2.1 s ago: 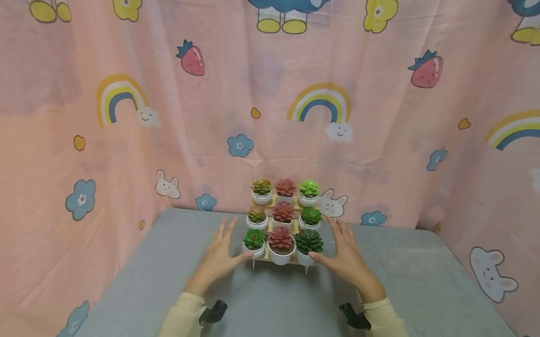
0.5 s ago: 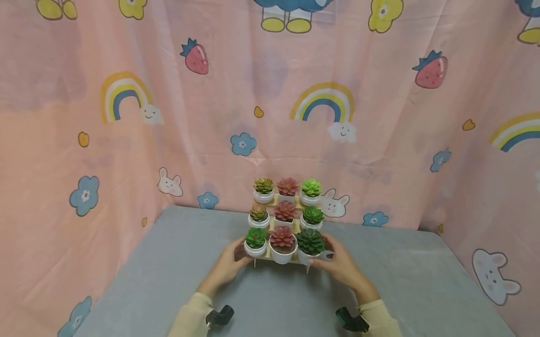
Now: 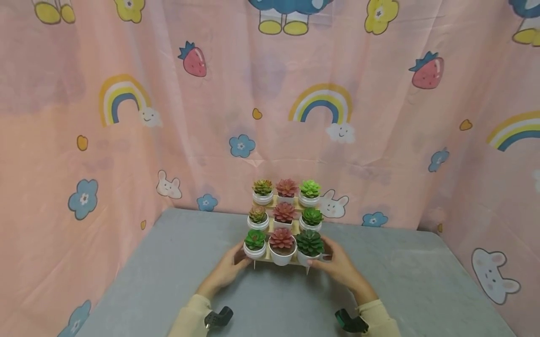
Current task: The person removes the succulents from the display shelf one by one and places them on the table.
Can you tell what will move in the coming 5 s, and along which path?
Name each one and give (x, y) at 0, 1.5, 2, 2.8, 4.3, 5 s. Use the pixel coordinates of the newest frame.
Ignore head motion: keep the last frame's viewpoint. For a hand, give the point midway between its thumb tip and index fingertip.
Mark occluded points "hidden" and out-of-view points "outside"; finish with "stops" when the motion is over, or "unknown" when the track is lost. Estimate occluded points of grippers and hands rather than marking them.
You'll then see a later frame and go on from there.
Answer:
dark green succulent in white pot: (309, 247) (335, 240) (341, 241) (342, 245) stops
right hand: (317, 245) (346, 238) (347, 239) (348, 245) (352, 239) (341, 233)

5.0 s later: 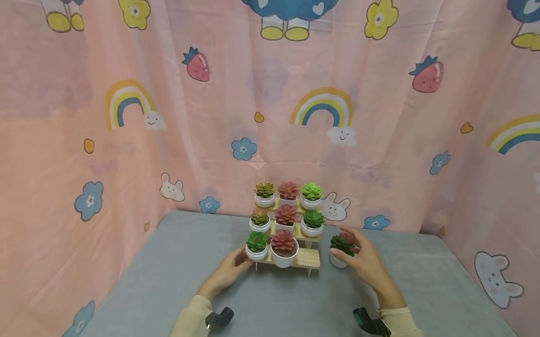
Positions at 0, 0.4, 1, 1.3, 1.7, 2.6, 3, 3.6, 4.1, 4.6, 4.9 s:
red succulent in round white pot: (284, 248) (284, 248) (284, 248) (284, 248) (283, 248) (282, 250) (286, 250) (296, 253) (312, 248) (344, 237) (354, 235)
right hand: (342, 236) (328, 241) (305, 249) (299, 249) (295, 246) (292, 245) (295, 245) (305, 249) (321, 245) (352, 234) (363, 231)

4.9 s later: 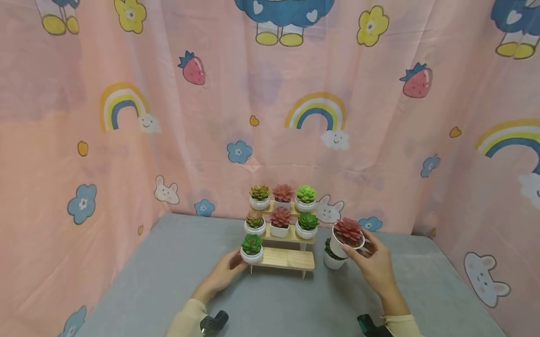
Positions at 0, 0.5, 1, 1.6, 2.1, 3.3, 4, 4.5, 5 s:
red succulent in round white pot: (348, 237) (359, 234) (370, 236) (369, 242) (368, 248) (363, 255) stops
right hand: (357, 233) (369, 232) (379, 232) (379, 238) (377, 244) (379, 249) (376, 237) (353, 238) (327, 246)

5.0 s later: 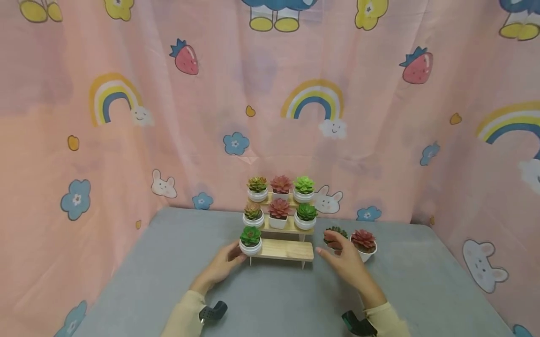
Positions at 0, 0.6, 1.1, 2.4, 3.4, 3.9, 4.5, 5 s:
green succulent in ribbed white pot: (251, 241) (251, 241) (251, 241) (250, 241) (259, 249) (275, 249) (292, 243) (316, 232)
right hand: (326, 238) (308, 242) (285, 244) (259, 239) (266, 248) (281, 247) (298, 240) (323, 230)

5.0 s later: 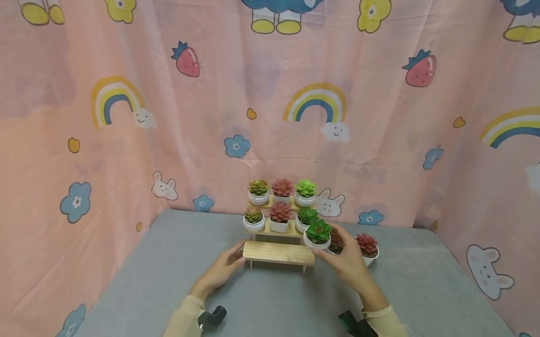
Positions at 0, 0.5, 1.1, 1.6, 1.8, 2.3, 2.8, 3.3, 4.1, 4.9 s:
green succulent in ribbed white pot: (317, 236) (355, 223) (380, 227) (390, 233) (392, 237) (395, 248) (394, 255) stops
right hand: (325, 234) (361, 223) (386, 225) (397, 231) (399, 235) (403, 246) (402, 253) (409, 237) (381, 226) (350, 228)

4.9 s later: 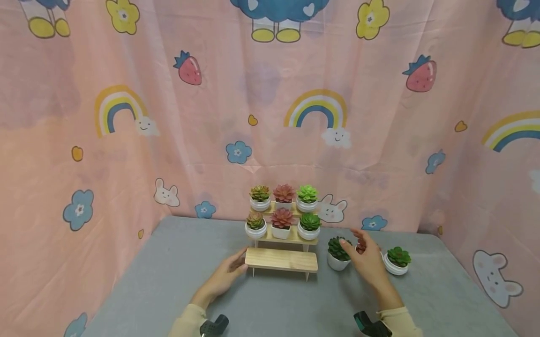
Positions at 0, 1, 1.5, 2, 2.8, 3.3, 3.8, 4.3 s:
green succulent in ribbed white pot: (309, 226) (309, 226) (309, 226) (309, 225) (322, 228) (331, 235) (337, 243) (344, 251)
right hand: (352, 233) (324, 220) (321, 220) (316, 221) (329, 223) (336, 230) (341, 239) (349, 246)

